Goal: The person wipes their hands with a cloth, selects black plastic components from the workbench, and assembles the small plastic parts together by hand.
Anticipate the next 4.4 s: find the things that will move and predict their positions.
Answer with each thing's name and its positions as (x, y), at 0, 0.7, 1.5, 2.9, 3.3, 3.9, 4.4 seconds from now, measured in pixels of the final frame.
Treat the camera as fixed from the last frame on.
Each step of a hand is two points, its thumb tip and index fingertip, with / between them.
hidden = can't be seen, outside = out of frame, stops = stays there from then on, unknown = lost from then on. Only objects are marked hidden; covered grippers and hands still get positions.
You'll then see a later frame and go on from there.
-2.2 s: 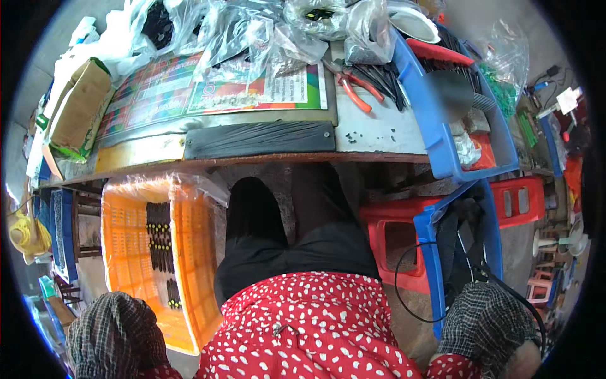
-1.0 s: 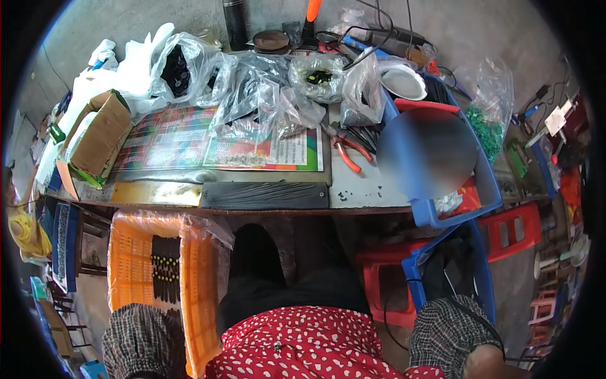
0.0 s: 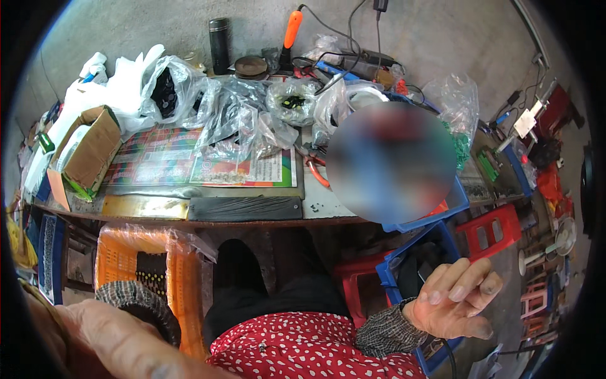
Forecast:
crumpled white cloth: (417, 207) (417, 207) (417, 207) (365, 266) (451, 352) (420, 357) (401, 358)
right hand: (490, 338)/(486, 281) (404, 286)/(392, 264) (326, 266)/(330, 263) (378, 261)/(383, 255) (440, 361)/(417, 366) outside/(434, 375) (435, 367)/(407, 368)

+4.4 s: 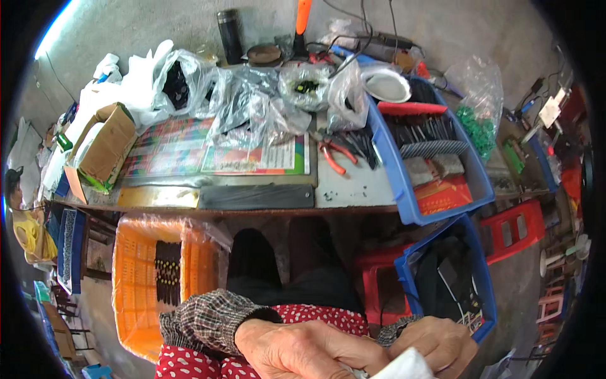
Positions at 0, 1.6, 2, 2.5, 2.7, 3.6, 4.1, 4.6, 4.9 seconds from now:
crumpled white cloth: (402, 367) hidden hidden hidden hidden (371, 336) (372, 322) (382, 322) (399, 346)
left hand: outside outside outside outside outside outside (322, 361)/(322, 362) (355, 274)/(341, 285) outside/(367, 373)
right hand: outside outside/(432, 372) outside/(376, 376) outside (407, 378)/(390, 359) (373, 345)/(363, 336) (364, 340)/(359, 324) (368, 331)/(362, 318) (366, 330)/(358, 312)

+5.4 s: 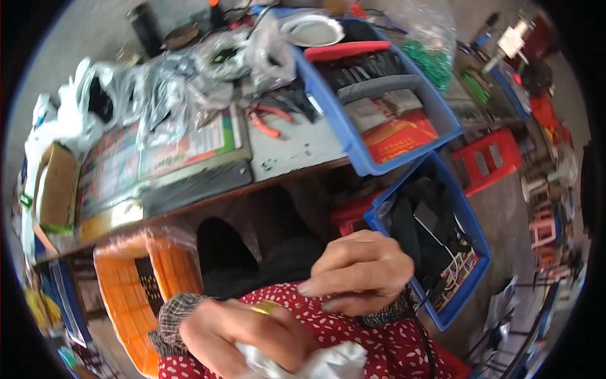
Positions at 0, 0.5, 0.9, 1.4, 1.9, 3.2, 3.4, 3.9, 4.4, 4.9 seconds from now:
crumpled white cloth: (317, 364) (430, 111) (407, 150) (391, 135) stops
red-handled pliers: (263, 117) (263, 117) (263, 117) (263, 117) (263, 117) (278, 124) (274, 115) (112, 83) (71, 113) (75, 118)
left hand: (274, 365)/(290, 361) (398, 126)/(417, 106) (400, 144)/(398, 142) (371, 174)/(391, 157) (246, 264)/(254, 249) (134, 182)/(133, 165) (132, 182)/(129, 166) (120, 165)/(119, 157) (123, 173)/(123, 166) (121, 176)/(120, 168)
right hand: (320, 305)/(305, 285) (333, 242)/(333, 222) (333, 243)/(336, 224) (379, 337)/(361, 320) outside (283, 139)/(289, 117) (284, 132)/(289, 103) (116, 91)/(112, 74) (73, 115)/(73, 106) (69, 123)/(67, 119)

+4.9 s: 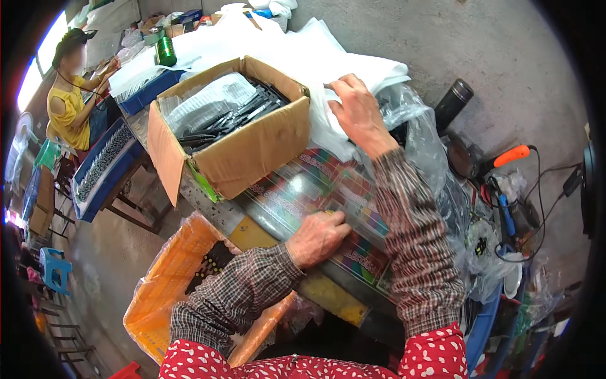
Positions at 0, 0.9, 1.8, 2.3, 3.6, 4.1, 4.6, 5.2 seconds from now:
left hand: (339, 237)/(346, 231) (334, 221)/(336, 216) (343, 237)/(347, 232) (332, 246)/(340, 241) outside (450, 320)/(462, 316) (458, 310)/(468, 306) (459, 309)/(475, 306)

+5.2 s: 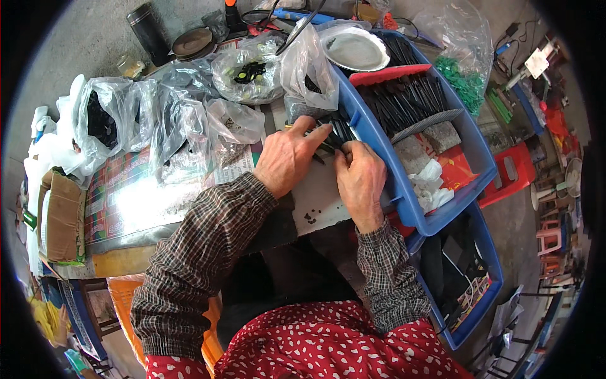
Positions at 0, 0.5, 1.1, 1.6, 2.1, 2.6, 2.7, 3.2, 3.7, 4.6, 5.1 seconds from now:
small bunch of black plastic sticks: hidden hidden hidden hidden hidden hidden hidden hidden (344, 121) (221, 190) (181, 204)
left hand: (306, 148)/(326, 126) (322, 149)/(331, 138) (314, 131)/(332, 121) (312, 115)/(316, 110) (330, 120)/(341, 113) (322, 121)/(337, 114) (323, 125)/(341, 116) (325, 122)/(343, 108) (328, 119)/(349, 107) (232, 219)/(253, 199) (197, 225)/(208, 205)
right hand: (338, 151)/(345, 149) (334, 162)/(342, 162) (340, 162)/(349, 154) (337, 167)/(346, 158) (335, 169)/(344, 163) (345, 179)/(349, 174) (344, 185)/(348, 180) (347, 186)/(351, 178) (351, 172)/(357, 161) (344, 158)/(350, 159) (348, 151)/(351, 149)

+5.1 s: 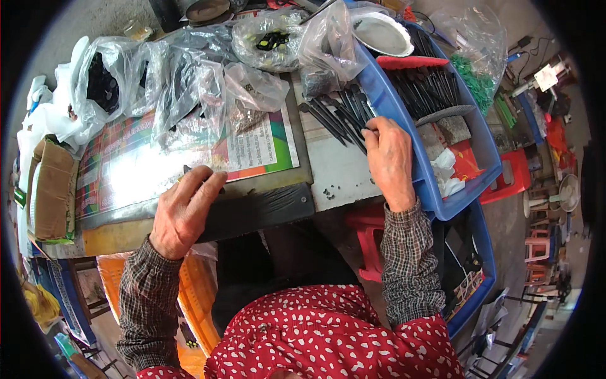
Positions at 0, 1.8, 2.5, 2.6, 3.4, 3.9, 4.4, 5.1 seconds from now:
small bunch of black plastic sticks: (188, 171) (156, 176) (143, 174) (141, 173) (139, 185) (148, 182) (146, 167) (123, 173)
black plastic stick: hidden (255, 146) (169, 167) (160, 165) (145, 170) stops
few tapered black plastic sticks: (328, 122) (328, 122) (328, 122) (328, 122) (328, 122) (328, 122) (337, 120) (314, 119)
left hand: (205, 196)/(221, 174) (178, 203)/(186, 180) (160, 204)/(166, 185) (157, 204)/(162, 184) (151, 177)/(138, 182) (149, 165)/(138, 179) (143, 165)/(138, 171) (117, 160)/(118, 153)
right hand: (368, 130)/(372, 129) (286, 158)/(294, 153) (185, 173)/(187, 166) (175, 172)/(177, 166) (194, 193)/(193, 174) (356, 133)/(361, 128) (363, 141)/(371, 141) (315, 139)/(315, 131)

